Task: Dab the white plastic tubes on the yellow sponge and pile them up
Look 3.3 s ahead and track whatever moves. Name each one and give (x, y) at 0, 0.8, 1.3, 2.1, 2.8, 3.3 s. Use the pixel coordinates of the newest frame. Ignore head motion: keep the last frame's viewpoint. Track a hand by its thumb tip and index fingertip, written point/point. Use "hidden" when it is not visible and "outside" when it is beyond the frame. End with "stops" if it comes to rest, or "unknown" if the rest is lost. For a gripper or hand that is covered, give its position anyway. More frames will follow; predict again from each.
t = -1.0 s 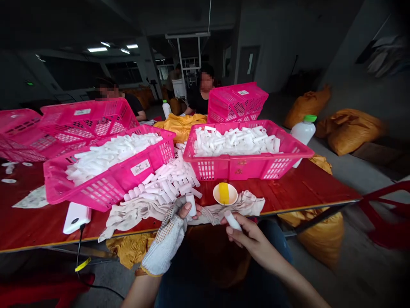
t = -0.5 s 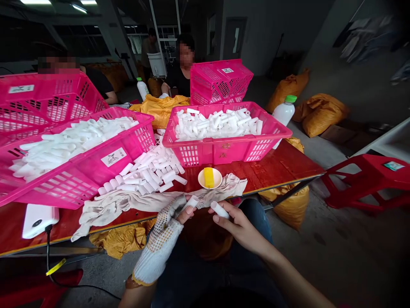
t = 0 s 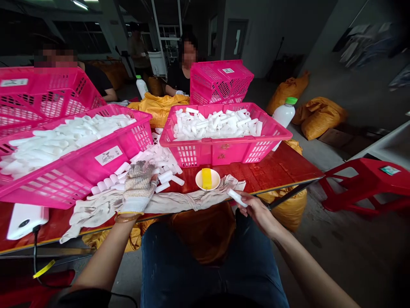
white plastic tube: (237, 198) (213, 178) (211, 182) (211, 182) (212, 183) (217, 179)
white plastic tube: (163, 187) (163, 187) (163, 187) (163, 187) (163, 187) (173, 185)
right hand: (240, 198)/(228, 195) (218, 182)/(213, 175) (218, 185)/(211, 179) (218, 187)/(210, 179) (217, 186)/(210, 181) (221, 182)/(217, 187)

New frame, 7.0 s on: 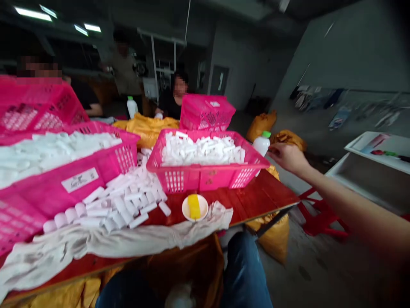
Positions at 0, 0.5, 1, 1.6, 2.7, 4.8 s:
white plastic tube: hidden hidden (219, 139) (203, 205) (201, 209) (216, 268)
white plastic tube: (165, 209) (165, 209) (165, 209) (165, 209) (165, 209) (192, 272)
right hand: (268, 153)/(269, 150) (205, 146)/(207, 142) (225, 146)/(221, 144) (207, 208)/(201, 201) (206, 213)/(199, 205) (221, 280)/(210, 266)

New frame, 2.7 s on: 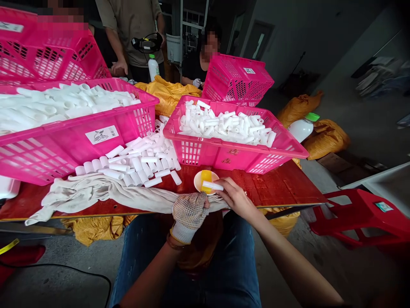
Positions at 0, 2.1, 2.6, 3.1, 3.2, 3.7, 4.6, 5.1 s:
white plastic tube: (213, 186) (223, 247) hidden hidden hidden hidden hidden hidden
white plastic tube: hidden hidden hidden hidden hidden (244, 114) (212, 183) (210, 185)
white plastic tube: (176, 177) (197, 240) hidden hidden hidden hidden hidden hidden
left hand: (204, 197)/(204, 199) (202, 259)/(205, 245) unknown
right hand: (218, 191)/(211, 182) (228, 260)/(217, 243) unknown

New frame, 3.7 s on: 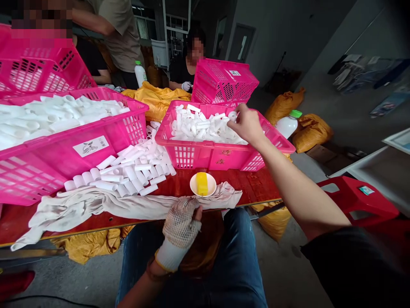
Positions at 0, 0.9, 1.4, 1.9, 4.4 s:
white plastic tube: (233, 117) (208, 186) (206, 188) (205, 188) hidden
left hand: (200, 209)/(200, 205) (200, 199)/(200, 200) stops
right hand: (230, 126)/(232, 117) (214, 191)/(207, 183) stops

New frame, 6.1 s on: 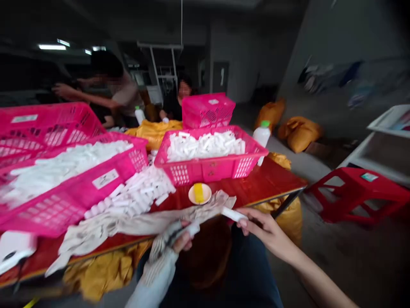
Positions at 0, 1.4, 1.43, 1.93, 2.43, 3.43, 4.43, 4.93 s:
white plastic tube: hidden hidden hidden hidden (201, 137) (203, 198) stops
right hand: (246, 225)/(238, 219) outside outside (201, 163)/(198, 162) (201, 142)/(202, 142) (208, 200)/(202, 196) (209, 201)/(203, 195) (209, 202)/(204, 198)

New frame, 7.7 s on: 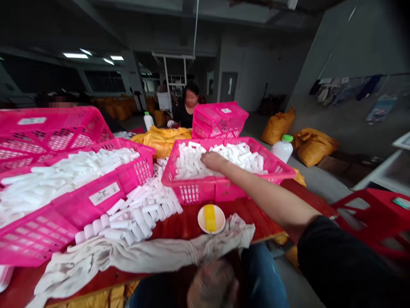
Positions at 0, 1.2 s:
right hand: (203, 162)/(202, 162) (224, 221)/(215, 214)

